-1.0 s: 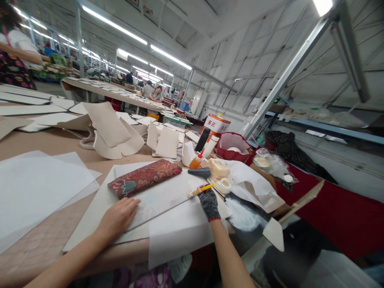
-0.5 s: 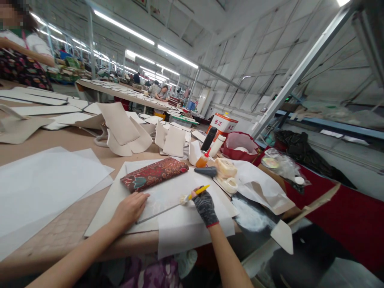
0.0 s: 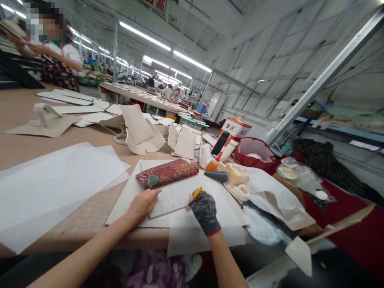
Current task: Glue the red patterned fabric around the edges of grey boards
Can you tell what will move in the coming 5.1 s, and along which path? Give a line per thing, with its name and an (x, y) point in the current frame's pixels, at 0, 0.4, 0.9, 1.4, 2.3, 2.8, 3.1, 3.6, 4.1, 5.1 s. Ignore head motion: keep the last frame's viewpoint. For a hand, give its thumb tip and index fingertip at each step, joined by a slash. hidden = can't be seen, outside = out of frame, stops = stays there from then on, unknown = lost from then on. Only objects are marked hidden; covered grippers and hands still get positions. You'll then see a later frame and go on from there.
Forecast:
yellow-handled glue brush: (196, 194) (171, 200) (193, 192) (241, 197) (207, 194) (228, 189) (197, 196) (188, 195) (164, 203) (262, 210)
red patterned fabric piece with grey backing: (176, 198) (176, 198) (174, 197) (183, 189) (169, 172) stops
left hand: (156, 196)/(161, 191) (153, 191)/(157, 187) (155, 207)/(155, 209) (158, 189)/(158, 193) (161, 196)/(161, 195) (161, 196)/(161, 195) (160, 196)/(160, 194) (154, 195)/(158, 190) (153, 193)/(157, 188) (160, 184)/(159, 187)
right hand: (187, 195)/(188, 197) (162, 202)/(164, 202) (184, 195)/(186, 197) (236, 193)/(236, 197) (206, 191)/(207, 192) (221, 185)/(223, 189) (196, 194)/(197, 194) (179, 196)/(181, 197) (161, 202)/(164, 202) (261, 205)/(262, 211)

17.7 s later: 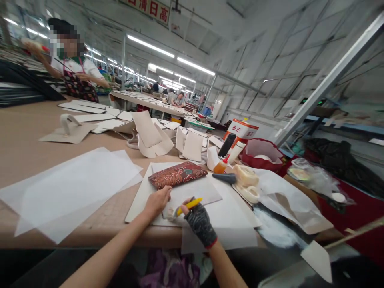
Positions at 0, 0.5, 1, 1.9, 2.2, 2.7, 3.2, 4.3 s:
yellow-handled glue brush: (187, 207) (185, 202) (192, 202) (237, 197) (219, 197) (208, 197) (189, 203) (191, 198)
red patterned fabric piece with grey backing: (192, 193) (192, 193) (190, 192) (188, 174) (182, 174) (179, 173) stops
left hand: (170, 192)/(172, 191) (168, 190)/(171, 190) (167, 207)/(166, 209) (163, 175)/(164, 174) (157, 176)/(155, 176) unknown
right hand: (183, 205)/(184, 205) (177, 202)/(181, 204) (195, 197)/(196, 197) (231, 193)/(228, 196) (218, 194)/(217, 196) (207, 191)/(209, 193) (187, 202)/(188, 203) (184, 199)/(185, 198)

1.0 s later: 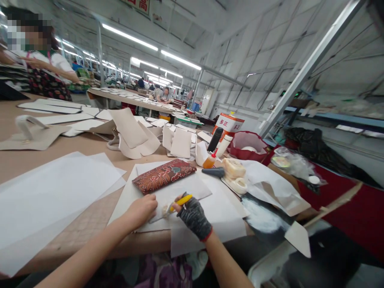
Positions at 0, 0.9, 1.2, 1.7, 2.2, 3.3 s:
yellow-handled glue brush: (179, 203) (225, 192) (208, 194) (197, 195) (176, 205) (178, 199)
red patterned fabric piece with grey backing: (177, 193) (174, 174) (169, 175) (163, 175) stops
left hand: (153, 212)/(153, 214) (148, 177)/(149, 176) (142, 180)/(141, 179) unknown
right hand: (183, 198)/(184, 197) (219, 189)/(216, 192) (207, 191)/(206, 193) (195, 190)/(198, 191) (173, 204)/(175, 205) (171, 201)/(172, 200)

